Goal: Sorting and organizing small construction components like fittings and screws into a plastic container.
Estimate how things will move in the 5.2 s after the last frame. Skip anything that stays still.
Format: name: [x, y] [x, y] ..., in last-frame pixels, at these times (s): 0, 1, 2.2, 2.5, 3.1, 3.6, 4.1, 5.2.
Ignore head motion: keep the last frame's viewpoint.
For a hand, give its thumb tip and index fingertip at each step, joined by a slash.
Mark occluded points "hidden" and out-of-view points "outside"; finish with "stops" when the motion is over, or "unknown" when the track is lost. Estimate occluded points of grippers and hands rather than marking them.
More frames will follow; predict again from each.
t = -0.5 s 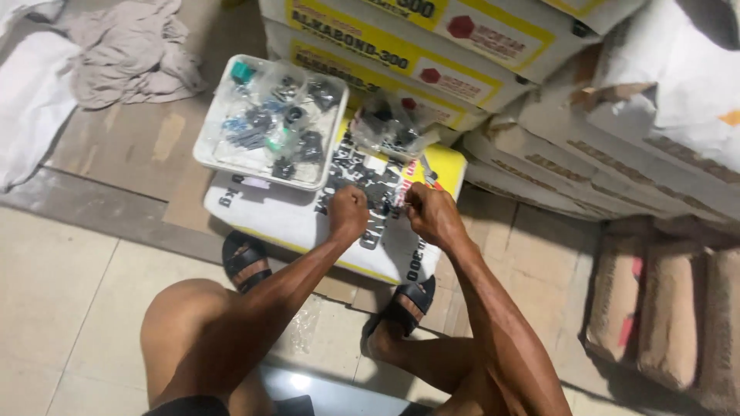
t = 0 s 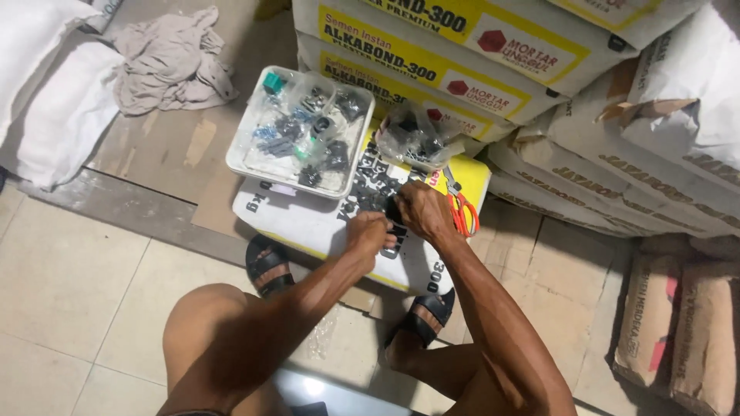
small black fitting: hidden [393, 201] [415, 208] [388, 201] hidden hidden hidden hidden
left hand: [384, 225]/[384, 220] [388, 196]/[388, 199] [410, 211]/[411, 212] [388, 200]/[389, 203] [391, 229]/[396, 227] [371, 232]/[369, 230] [374, 234]/[374, 229] [413, 196]/[411, 188]
right hand: [401, 201]/[400, 200] [400, 200]/[404, 195] [416, 225]/[425, 218] [418, 255]/[426, 254] [432, 218]/[428, 215] [419, 218]/[418, 213] [427, 210]/[423, 210] [435, 217]/[430, 200]

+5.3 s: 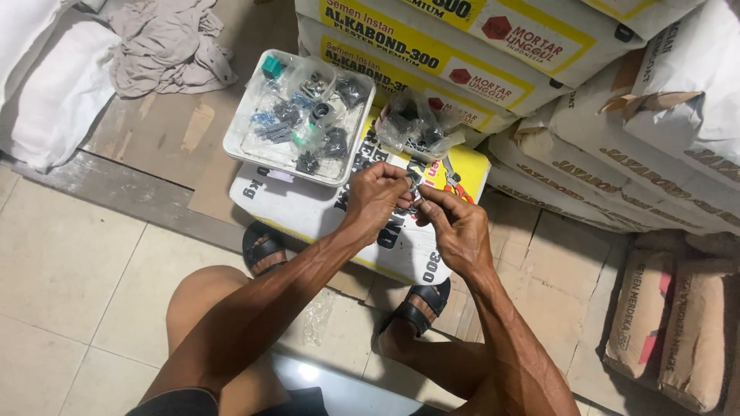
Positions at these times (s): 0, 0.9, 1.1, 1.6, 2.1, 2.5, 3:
small metal screw: [419, 198] [419, 183] [421, 185] hidden hidden hidden hidden
small metal screw: hidden hidden hidden hidden hidden [408, 181] [426, 178]
left hand: [406, 184]/[405, 177] [407, 183]/[415, 179] [408, 186]/[420, 182] [396, 187]/[403, 186] [379, 202]/[380, 205] [379, 205]/[379, 201] [379, 196]/[380, 203]
right hand: [425, 206]/[421, 188] [422, 188]/[422, 169] [422, 185]/[423, 179] [422, 200]/[419, 196] [407, 195]/[407, 193] [415, 187]/[415, 189] [429, 181]/[431, 180]

